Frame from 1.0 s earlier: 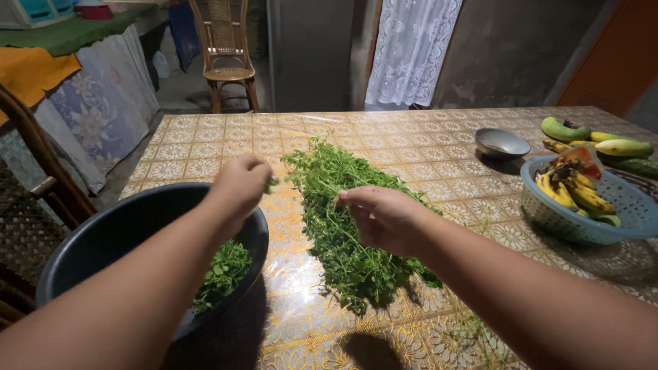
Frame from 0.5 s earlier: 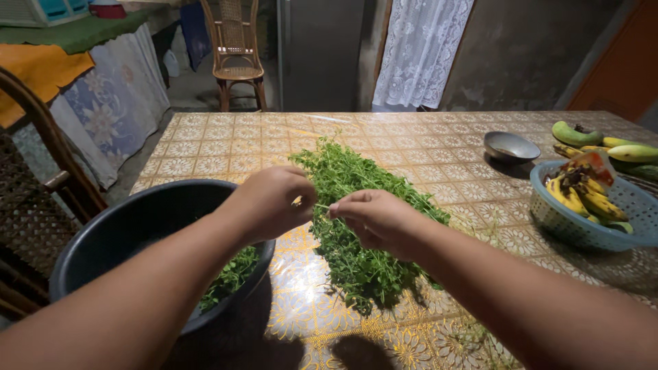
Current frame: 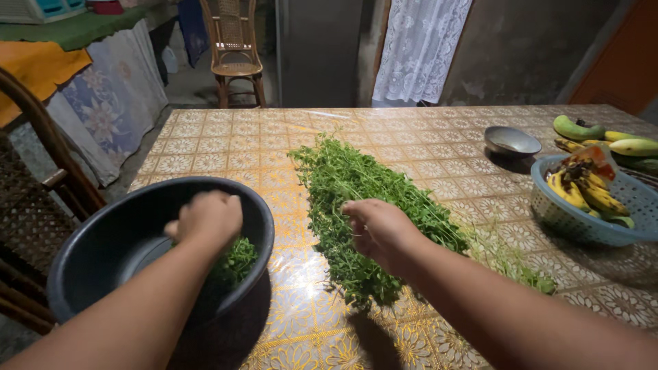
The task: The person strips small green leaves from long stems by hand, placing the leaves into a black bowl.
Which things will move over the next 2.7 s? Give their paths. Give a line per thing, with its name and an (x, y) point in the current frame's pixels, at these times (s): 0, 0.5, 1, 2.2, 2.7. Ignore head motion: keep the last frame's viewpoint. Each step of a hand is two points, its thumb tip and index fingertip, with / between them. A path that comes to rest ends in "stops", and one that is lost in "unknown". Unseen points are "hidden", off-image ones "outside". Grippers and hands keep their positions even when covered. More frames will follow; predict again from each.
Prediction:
thin green leafy stem: (344, 210) (462, 232) (525, 258) hidden hidden
thin green leafy stem: hidden hidden hidden (358, 233) (343, 237)
left hand: (231, 191)/(229, 196) (337, 215)/(335, 197) (352, 243)/(356, 241) (351, 232)/(354, 229) (324, 221)/(324, 221)
right hand: (350, 207)/(351, 213) (454, 219)/(462, 233) (508, 267)/(531, 255) (368, 230)/(366, 224) (358, 243)/(353, 233)

